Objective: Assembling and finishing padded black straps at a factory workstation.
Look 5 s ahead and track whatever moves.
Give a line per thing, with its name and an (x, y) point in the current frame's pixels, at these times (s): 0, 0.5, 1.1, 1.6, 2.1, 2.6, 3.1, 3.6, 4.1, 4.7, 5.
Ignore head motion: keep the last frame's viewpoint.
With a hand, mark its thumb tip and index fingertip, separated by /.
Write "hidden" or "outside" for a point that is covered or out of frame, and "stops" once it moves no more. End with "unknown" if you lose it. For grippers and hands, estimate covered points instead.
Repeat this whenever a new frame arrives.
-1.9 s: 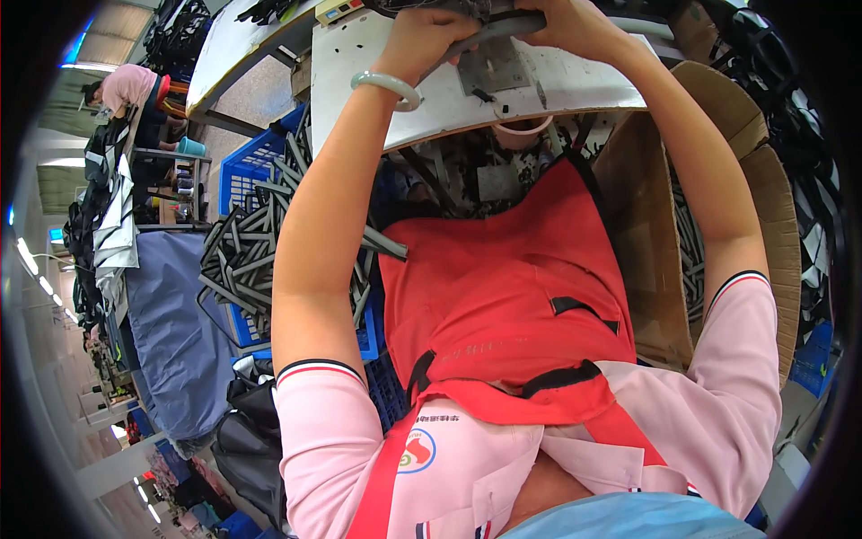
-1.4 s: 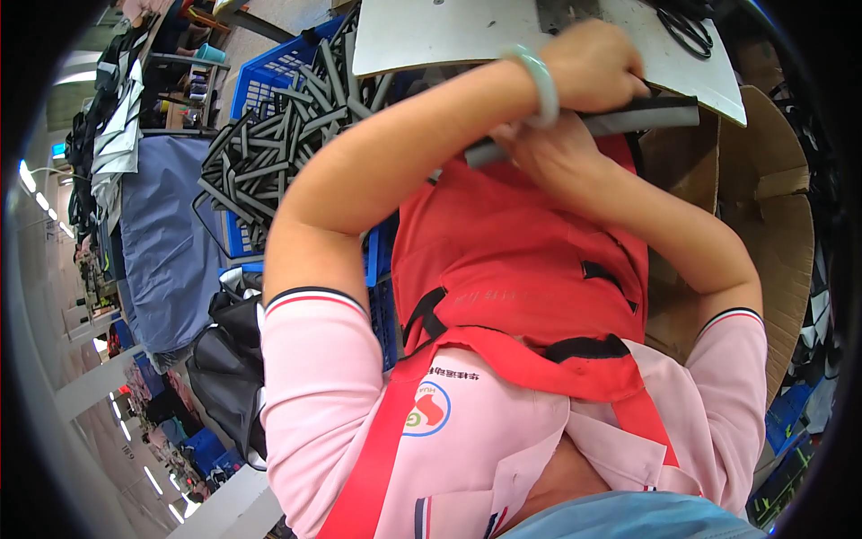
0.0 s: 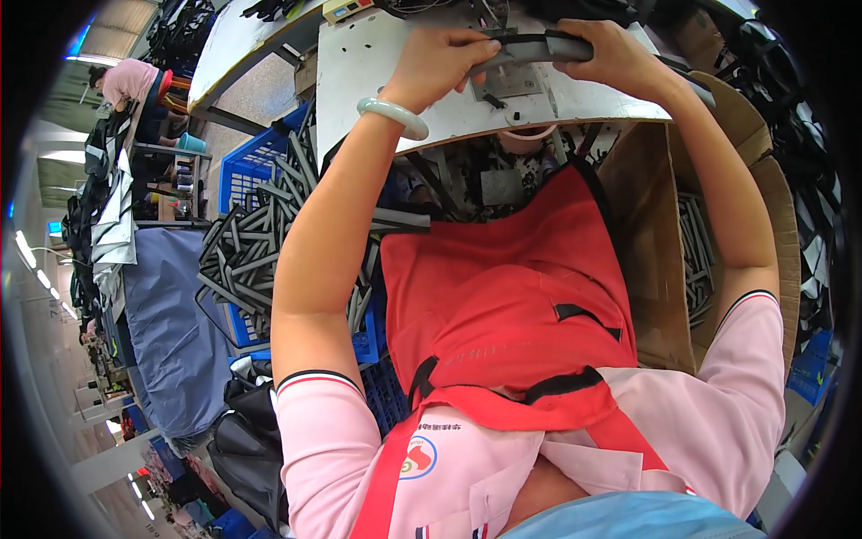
long gray and black padded strap chain: (496, 54) (450, 64) (484, 159) (505, 96) (493, 50) (465, 132) (489, 187) (496, 110) (497, 62) (482, 31) (440, 66)
bunch of gray padded strap pieces: (606, 54) (603, 42) (614, 114) (616, 74) (605, 34) (582, 129) (600, 118) (621, 76) (612, 46) (613, 36) (619, 39)
left hand: (499, 48)/(493, 49) (470, 34)/(464, 32) (513, 139)/(508, 125) (501, 88)/(502, 94) (495, 44)/(491, 44) (497, 66)/(489, 79) (508, 203)/(493, 166) (502, 97)/(512, 96) (494, 61)/(490, 54) (483, 25)/(488, 34) (463, 30)/(469, 41)
right hand: (562, 62)/(559, 32) (582, 49)/(578, 18) (594, 134)/(579, 92) (597, 93)/(583, 45) (579, 61)/(576, 12) (568, 146)/(534, 118) (587, 138)/(580, 103) (604, 100)/(602, 46) (591, 72)/(594, 20) (573, 42)/outside (585, 47)/outside

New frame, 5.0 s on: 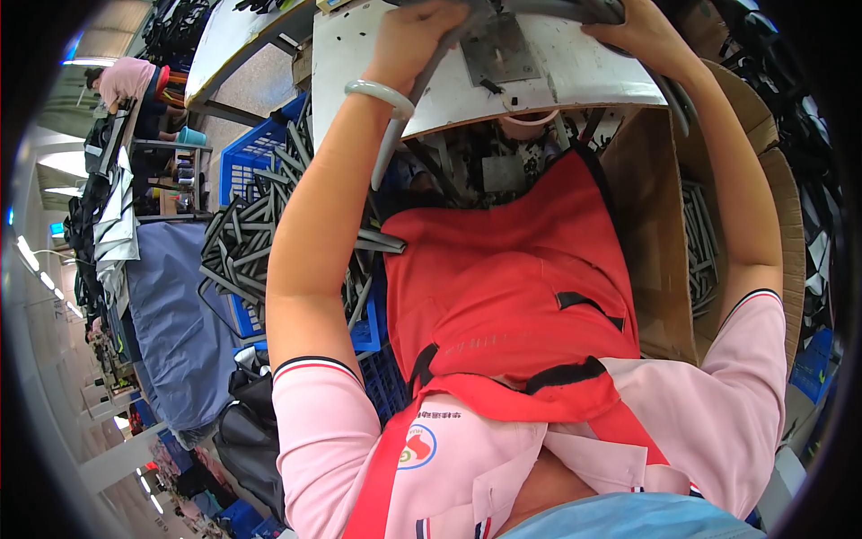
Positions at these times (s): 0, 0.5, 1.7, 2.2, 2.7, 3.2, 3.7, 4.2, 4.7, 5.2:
long gray and black padded strap chain: (438, 51) (457, 178) (493, 31) (401, 54) (399, 87) (406, 189) (542, 239) (474, 258) (540, 109) (511, 48)
bunch of gray padded strap pieces: (622, 24) (605, 128) (636, 27) (704, 79) (741, 185) hidden hidden hidden hidden hidden
left hand: (461, 15)/(468, 26) (523, 89)/(522, 86) (488, 29)/(484, 28) outside (401, 73)/(400, 78) (510, 112)/(513, 111) (523, 242)/(520, 237) (586, 244)/(579, 243) (527, 113)/(523, 107) (505, 46)/(505, 50)
right hand: (587, 31)/outside (544, 156)/(524, 135) (614, 53)/(605, 11) (661, 40)/(654, 8) (732, 189)/(745, 178) (692, 176)/(689, 154) (617, 228)/(605, 198) (583, 274)/(567, 217) (592, 111)/(584, 84) (575, 50)/(570, 24)

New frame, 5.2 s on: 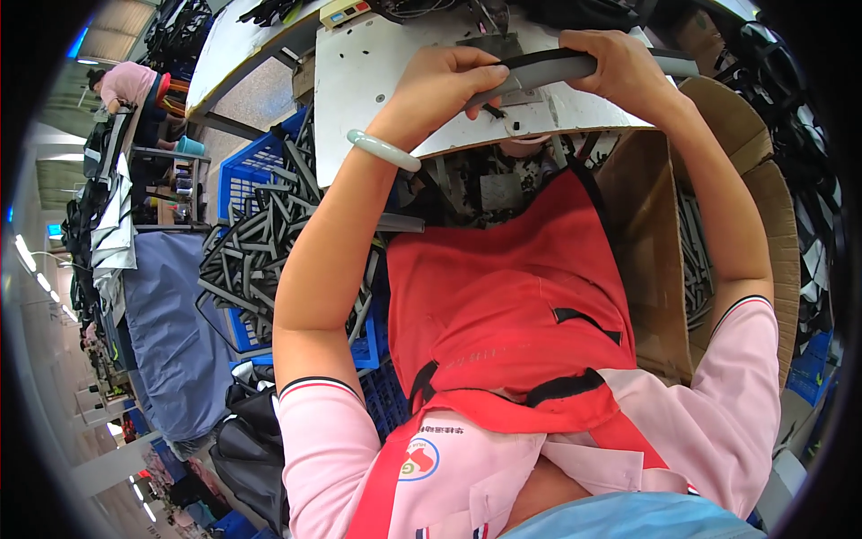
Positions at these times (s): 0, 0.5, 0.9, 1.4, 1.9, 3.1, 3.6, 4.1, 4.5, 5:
long gray and black padded strap chain: (512, 74) (502, 55) (436, 110) (383, 202) (519, 120) (541, 158) (524, 206) (510, 120) (499, 65) (492, 38)
bunch of gray padded strap pieces: hidden hidden (601, 61) (577, 172) (636, 107) (574, 181) (642, 135) (634, 91) (628, 50) (633, 45)
left hand: (506, 74)/(506, 77) (498, 50)/(502, 53) (478, 46)/(483, 52) (483, 157)/(481, 148) (513, 113)/(512, 110) (571, 137)/(567, 127) (500, 196)/(496, 182) (502, 120)/(496, 116) (494, 65)/(485, 60) (470, 35)/(471, 47)
right hand: (574, 75)/(569, 49) (565, 58)/(556, 27) (585, 65)/(580, 36) (554, 193)/(542, 155) (620, 133)/(606, 92) (478, 202)/(467, 190) (626, 163)/(618, 98) (612, 122)/(612, 52) (603, 80)/(611, 23) (588, 51)/(593, 1)

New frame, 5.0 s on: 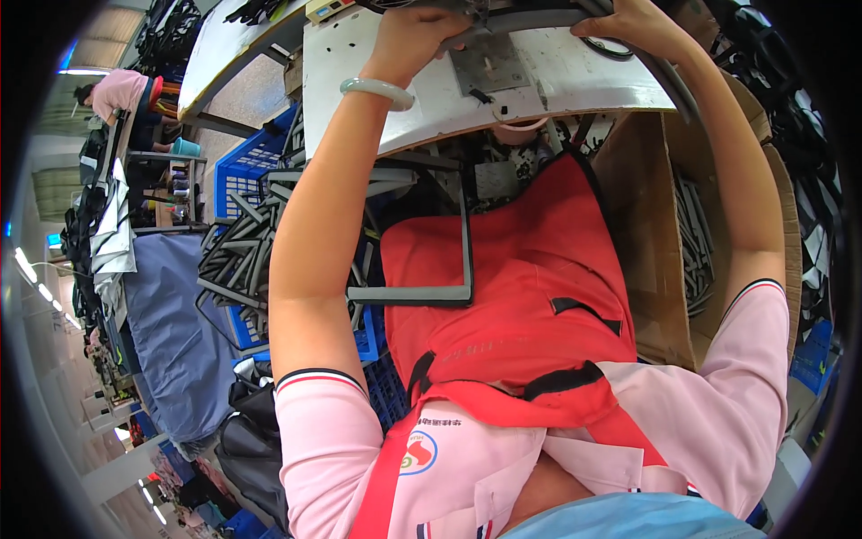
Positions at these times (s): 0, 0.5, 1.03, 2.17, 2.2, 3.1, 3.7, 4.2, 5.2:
long gray and black padded strap chain: (482, 23) (446, 163) (475, 175) (471, 44) (469, 45) (421, 99) (470, 161) (487, 59) (480, 30)
bunch of gray padded strap pieces: (626, 27) (535, 164) (643, 70) (630, 27) (627, 26) (604, 68) (613, 101) (627, 43) (638, 51)
left hand: (460, 21)/(462, 33) (523, 87)/(512, 89) (488, 138)/(487, 150) (455, 41)/(451, 34) (454, 40)/(451, 33) (446, 67)/(441, 63) (499, 144)/(492, 159) (491, 52)/(490, 53) (466, 27)/(469, 25)
right hand: (580, 33)/outside (485, 178)/(470, 165) (632, 94)/(634, 39) (607, 52)/(607, 0) (606, 50)/outside (598, 91)/(589, 42) (607, 126)/(586, 67) (614, 68)/(595, 20) (602, 45)/(591, 22)

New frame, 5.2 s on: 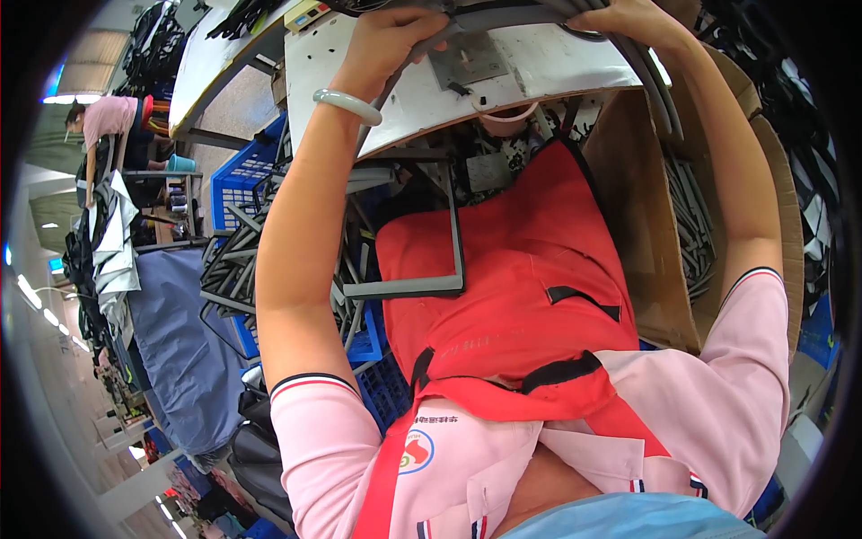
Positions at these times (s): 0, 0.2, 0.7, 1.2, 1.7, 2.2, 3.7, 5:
long gray and black padded strap chain: (451, 24) (451, 25) (356, 104) (346, 105) (392, 126) (529, 266) (492, 145) (440, 11)
bunch of gray padded strap pieces: (613, 30) (622, 39) (730, 180) (733, 239) hidden hidden hidden hidden
left hand: (438, 23)/(441, 21) (441, 23)/(445, 22) (358, 87)/(357, 89) (348, 90)/(343, 95) (391, 107)/(394, 111) (562, 272)/(562, 264) (468, 158)/(496, 132) (425, 14)/(434, 18)
right hand: (575, 27)/(562, 5) (579, 28)/(564, 4) (726, 117)/(740, 91) (728, 229)/(751, 228) (699, 176)/(705, 159) (493, 271)/(489, 270) (570, 129)/(559, 102) (525, 1)/outside

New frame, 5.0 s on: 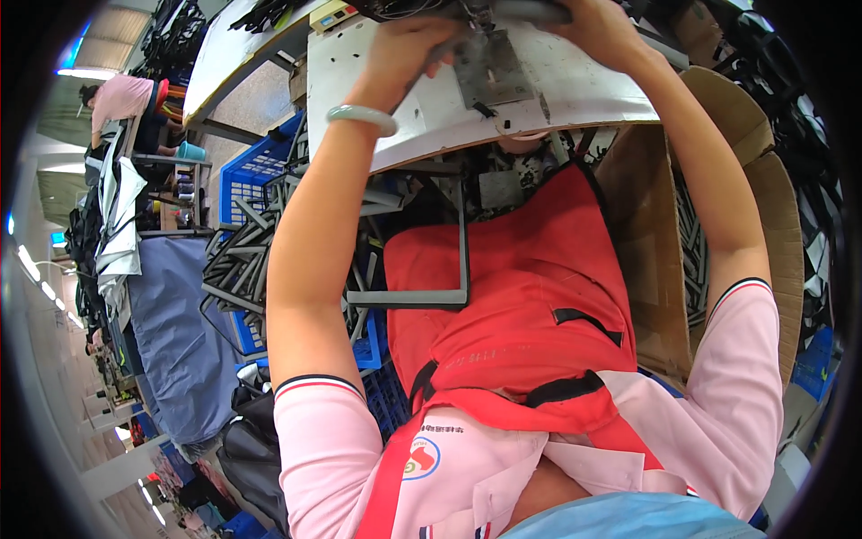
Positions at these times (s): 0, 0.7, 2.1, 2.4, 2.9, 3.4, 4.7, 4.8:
long gray and black padded strap chain: (465, 27) (450, 140) (471, 140) (478, 146) (468, 128) (448, 31) (504, 190) (499, 162)
gray padded strap piece: hidden (597, 129) (590, 177) (583, 188) (597, 144) (626, 99) (605, 162) (601, 157)
black scissors: hidden (565, 129) (550, 169) (547, 174) (564, 145) (605, 55) (609, 81) (609, 81)
left hand: (451, 29)/(459, 33) (457, 118)/(461, 119) (482, 117)/(483, 115) (487, 125)/(490, 123) (481, 110)/(479, 107) (469, 29)/(457, 23) (494, 206)/(491, 192) (499, 180)/(497, 176)
right hand: (550, 23)/(556, 1) (579, 144)/(572, 128) (547, 195)/(552, 172) (551, 227)/(553, 155) (568, 165)/(574, 146) (591, 83)/(592, 65) (586, 199)/(577, 160) (577, 182)/(567, 148)

